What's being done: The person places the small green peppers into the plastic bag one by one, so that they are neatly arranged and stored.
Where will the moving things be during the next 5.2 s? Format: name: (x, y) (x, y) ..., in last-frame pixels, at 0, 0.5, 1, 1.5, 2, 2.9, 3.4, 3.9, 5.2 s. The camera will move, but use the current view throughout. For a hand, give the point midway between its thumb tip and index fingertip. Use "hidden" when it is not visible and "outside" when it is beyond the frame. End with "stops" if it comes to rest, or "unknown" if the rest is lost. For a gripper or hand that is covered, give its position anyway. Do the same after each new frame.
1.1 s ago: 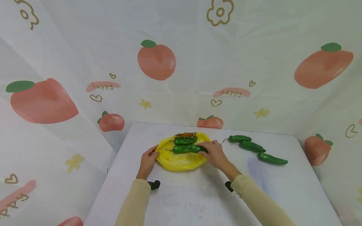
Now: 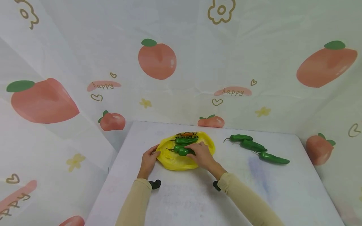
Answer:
small green pepper: (187, 151) (182, 152) (181, 153) (180, 154) (180, 154) (182, 155) stops
right hand: (184, 153) (179, 154) (177, 155) (176, 154) (177, 155) (180, 147) (182, 141) (188, 140) (208, 139)

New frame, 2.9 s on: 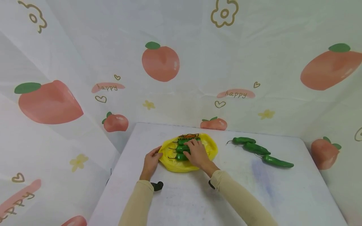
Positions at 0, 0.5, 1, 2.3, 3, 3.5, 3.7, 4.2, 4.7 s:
right hand: (182, 149) (185, 143) (190, 142) (210, 141) (221, 144) (230, 146) (235, 147) (244, 148) (254, 150)

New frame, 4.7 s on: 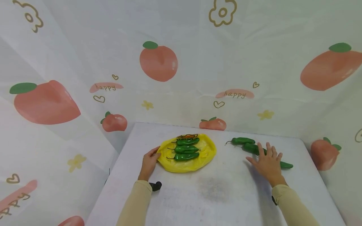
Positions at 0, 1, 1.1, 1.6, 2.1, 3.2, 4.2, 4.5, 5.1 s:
small green pepper: (281, 165) (281, 165) (272, 162) (272, 164) (271, 165) (263, 157) (251, 151) (245, 149) (237, 146)
right hand: (253, 151) (269, 160) (271, 160) (273, 165) (271, 167) (261, 157) (249, 151) (245, 149) (236, 147)

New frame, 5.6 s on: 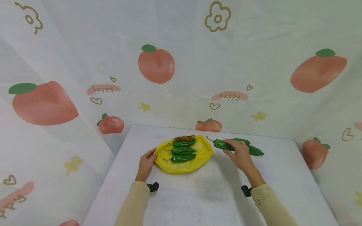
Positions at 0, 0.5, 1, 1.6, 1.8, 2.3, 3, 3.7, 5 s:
small green pepper: (225, 146) (216, 145) (206, 145) (196, 146) (193, 147) (185, 147) (181, 147) (179, 145) (183, 145)
right hand: (223, 146) (215, 147) (205, 147) (194, 148) (191, 148) (184, 149) (179, 148) (177, 145) (179, 143)

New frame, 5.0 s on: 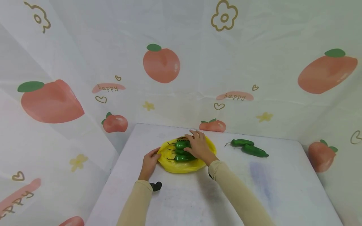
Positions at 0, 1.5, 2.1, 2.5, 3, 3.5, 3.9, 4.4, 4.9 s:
right hand: (183, 143) (208, 138) (219, 143) (226, 144) (234, 147) (242, 150) (247, 150) (250, 151) (251, 152)

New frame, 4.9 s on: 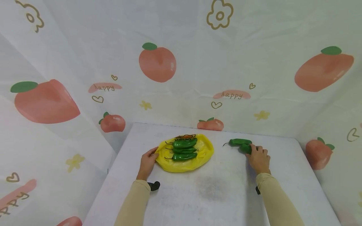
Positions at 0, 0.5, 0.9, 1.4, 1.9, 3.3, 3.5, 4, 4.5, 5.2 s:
small green pepper: (248, 149) (248, 147) (247, 144) (244, 143) (238, 143) (215, 147) (211, 147) (204, 150) (196, 152) (185, 152)
right hand: (248, 150) (248, 147) (247, 144) (244, 142) (236, 142) (213, 146) (210, 148) (203, 151) (195, 152) (184, 152)

